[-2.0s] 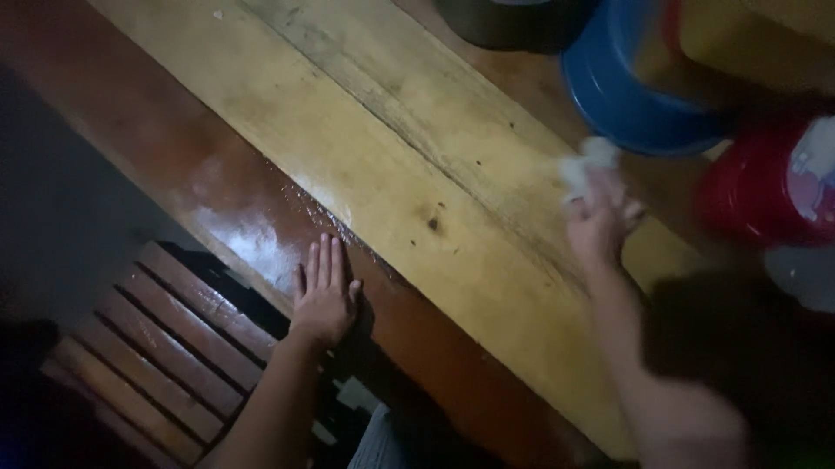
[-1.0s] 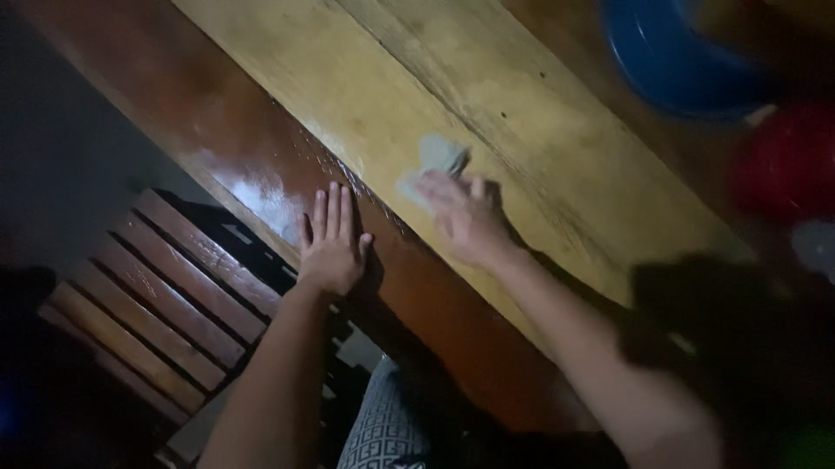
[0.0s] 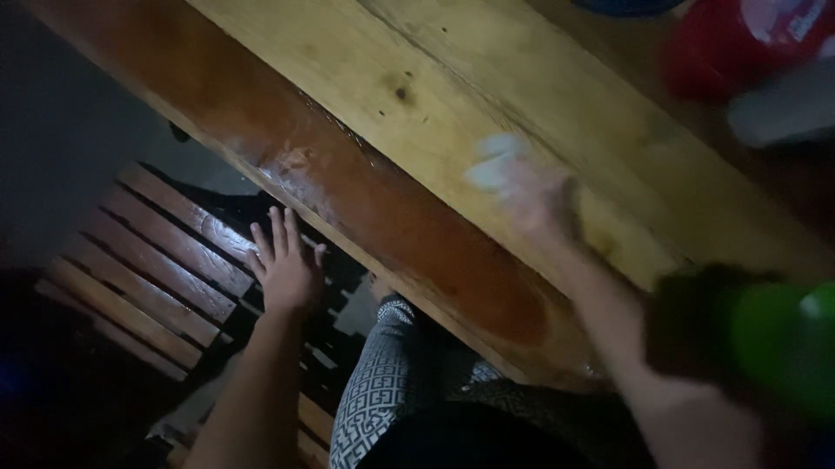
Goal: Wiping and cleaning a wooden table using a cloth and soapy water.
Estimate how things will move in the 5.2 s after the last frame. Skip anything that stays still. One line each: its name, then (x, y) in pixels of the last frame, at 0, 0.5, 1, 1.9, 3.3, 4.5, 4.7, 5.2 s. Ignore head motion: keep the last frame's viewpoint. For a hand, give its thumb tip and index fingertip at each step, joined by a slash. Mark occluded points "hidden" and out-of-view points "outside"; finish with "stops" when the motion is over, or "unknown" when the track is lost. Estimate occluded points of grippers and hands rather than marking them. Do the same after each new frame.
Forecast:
white cloth: (497, 164) (478, 229) (542, 242) (508, 292) (506, 236) (457, 105) (483, 93) (386, 94)
left hand: (324, 244)/(288, 209) (369, 266)/(334, 227) (373, 275)/(330, 235) (417, 303)/(384, 257) (405, 294)/(374, 246) (388, 188)/(363, 142) (350, 189)/(320, 140) (346, 187)/(305, 156)
right hand: (504, 194)/(499, 171) (498, 260)/(481, 237) (522, 282)/(535, 246) (523, 328)/(510, 304) (511, 249)/(502, 236) (463, 147)/(442, 120) (516, 111)/(508, 92) (409, 118)/(396, 105)

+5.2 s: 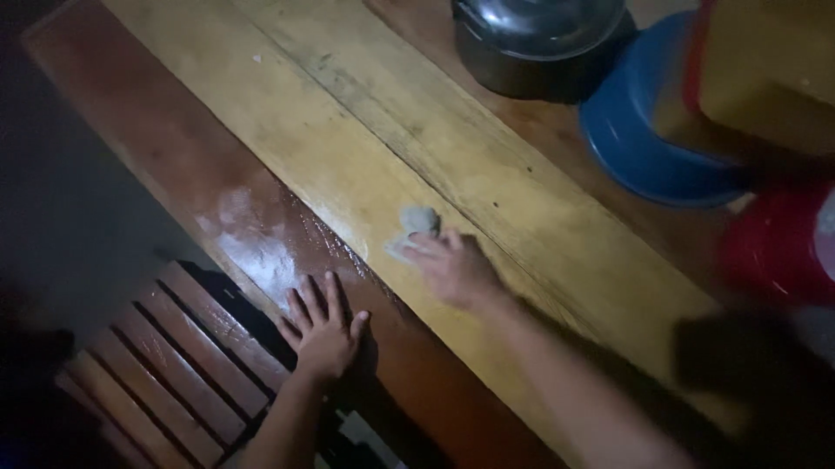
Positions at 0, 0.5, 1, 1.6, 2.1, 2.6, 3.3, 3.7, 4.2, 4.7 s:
white cloth: (415, 231) (469, 136) (476, 110) (561, 130) (575, 158) (561, 163) (479, 144) (349, 177) (403, 119) (434, 118)
right hand: (436, 256)/(424, 241) (460, 152)/(474, 135) (456, 126)/(462, 108) (523, 171)/(527, 141) (561, 196)/(562, 170) (549, 189)/(556, 159) (482, 177)/(476, 164) (363, 192)/(357, 184) (365, 153)/(387, 131) (429, 155)/(429, 131)

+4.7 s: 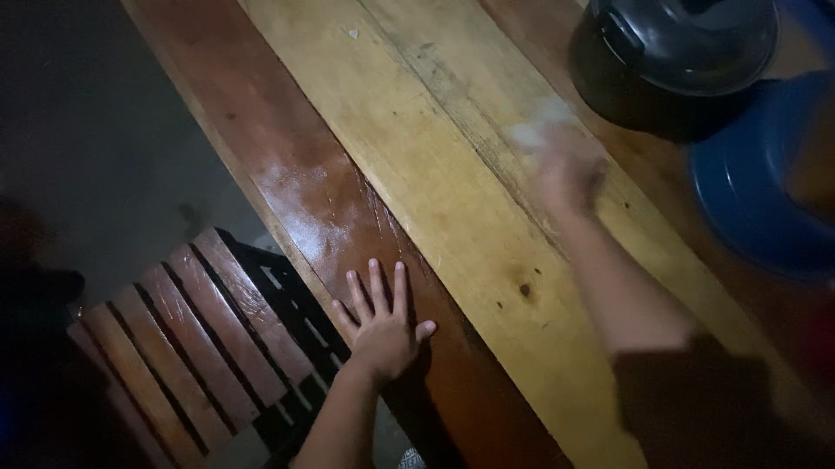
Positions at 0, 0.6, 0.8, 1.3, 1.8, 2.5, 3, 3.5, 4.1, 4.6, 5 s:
white cloth: (543, 126) (502, 211) (587, 220) (438, 248) (318, 276) (432, 282) (395, 361) (450, 382) (506, 408) (641, 405) outside
left hand: (435, 322)/(396, 264) (421, 335)/(376, 288) (384, 365)/(346, 321) (361, 376)/(351, 357) (363, 371)/(353, 353) (331, 398)/(299, 373) (412, 442)/(372, 386) (436, 443)/(397, 373) stops
right hand: (525, 164)/(531, 139) (517, 244)/(501, 229) (546, 243)/(559, 216) (437, 285)/(443, 281) (338, 304)/(333, 285) (433, 314)/(439, 302) (414, 398)/(393, 376) (456, 426)/(458, 385) (513, 448)/(517, 415) (599, 432)/(611, 409) outside

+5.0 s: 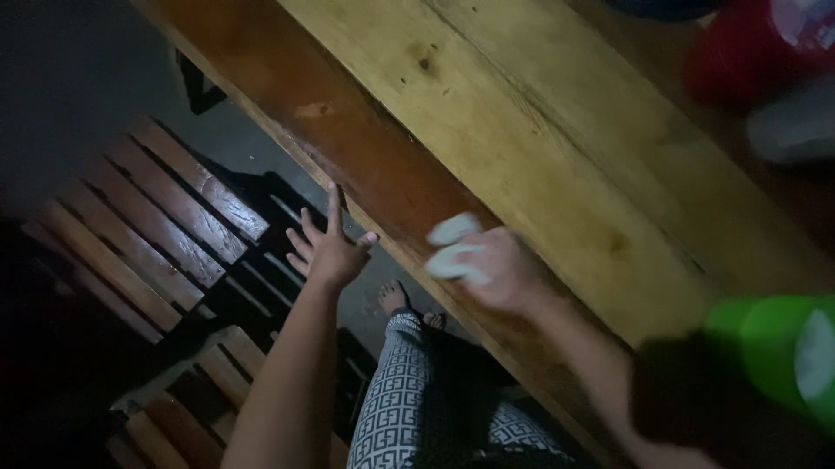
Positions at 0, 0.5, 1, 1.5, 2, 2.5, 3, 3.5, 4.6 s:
white cloth: (454, 248) (441, 241) (540, 244) (633, 312) (598, 394) (536, 353) (698, 417) (588, 401) (592, 323)
left hand: (376, 239)/(332, 187) (379, 245)/(333, 190) (429, 316)/(414, 262) (429, 378)/(436, 311) (421, 370)/(434, 317) (417, 373)/(449, 317) (419, 370)/(449, 312) (514, 353)/(456, 300) (562, 358)/(479, 310)
right hand: (468, 274)/(455, 257) (446, 282)/(431, 258) (530, 271)/(527, 244) (578, 325)/(586, 301) (597, 428)/(587, 398) (525, 384)/(519, 353) (660, 417)/(678, 399) (576, 439)/(576, 404) (587, 356)/(578, 334)

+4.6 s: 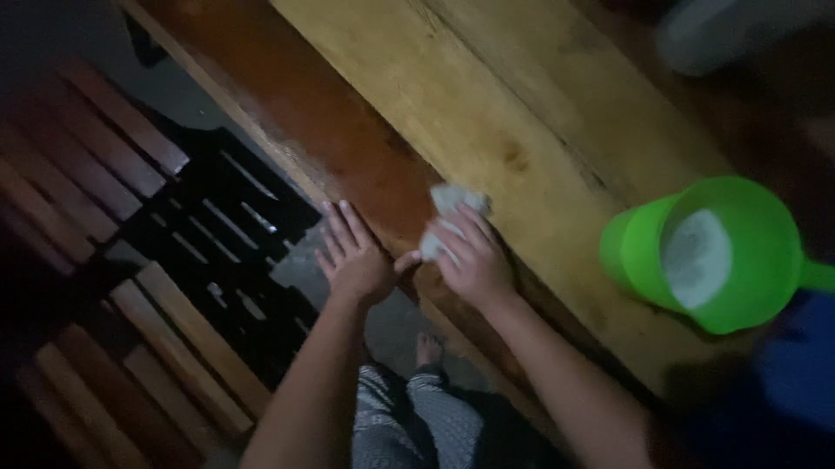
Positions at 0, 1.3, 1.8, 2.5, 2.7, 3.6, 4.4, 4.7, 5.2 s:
white cloth: (451, 215) (597, 161) (432, 218) (395, 279) (431, 271) (659, 252) (510, 250) (498, 248) (502, 257)
green plastic water dipper: (707, 254) (707, 254) (707, 254) (707, 254) (707, 254) (781, 297) outside outside outside
left hand: (424, 254)/(339, 205) (421, 257)/(335, 206) (411, 262)/(338, 215) (361, 341)/(339, 289) (372, 347)/(360, 289) (444, 327)/(440, 264) (331, 314)/(328, 243) (309, 326)/(303, 255) (346, 332)/(341, 260)
right hand: (448, 250)/(437, 226) (571, 163)/(584, 147) (433, 256)/(423, 233) (409, 305)/(395, 293) (457, 294)/(440, 285) (644, 263)/(654, 234) (503, 267)/(508, 216) (492, 269)/(494, 225) (472, 244)/(468, 222)

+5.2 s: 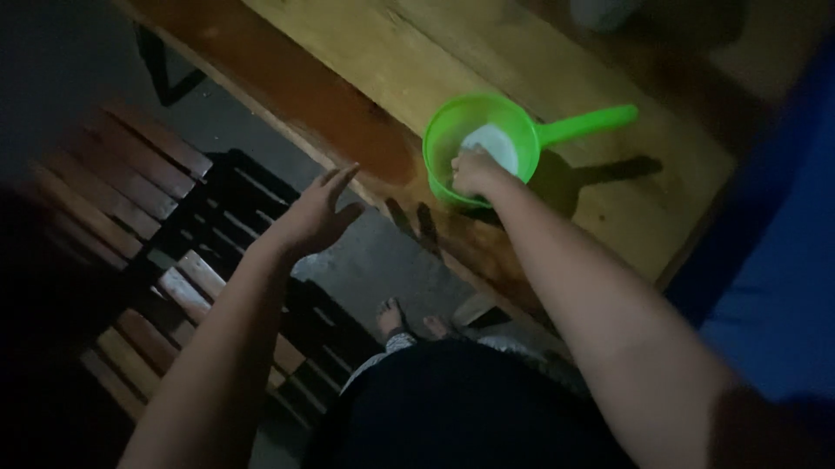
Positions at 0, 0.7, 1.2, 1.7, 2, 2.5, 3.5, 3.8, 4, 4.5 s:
white cloth: (475, 172) (478, 178) (479, 187) (504, 143) (505, 149) (500, 161) (483, 160) (486, 172) (485, 170) (488, 161)
left hand: (360, 208)/(353, 163) (406, 200)/(395, 168) (436, 201)/(431, 175) (472, 114)/(519, 138) (478, 110)/(518, 129) (484, 109)/(487, 143) (489, 162)/(479, 140) (479, 191)/(481, 150) (468, 199)/(484, 162) (481, 151)/(485, 157)
right hand: (457, 180)/(453, 166) (463, 170)/(471, 156) (477, 194)/(475, 177) (511, 126)/(510, 119) (517, 112)/(503, 119) (518, 101)/(505, 112) (495, 133)/(503, 142) (470, 200)/(472, 175) (465, 209)/(466, 186) (487, 135)/(484, 136)

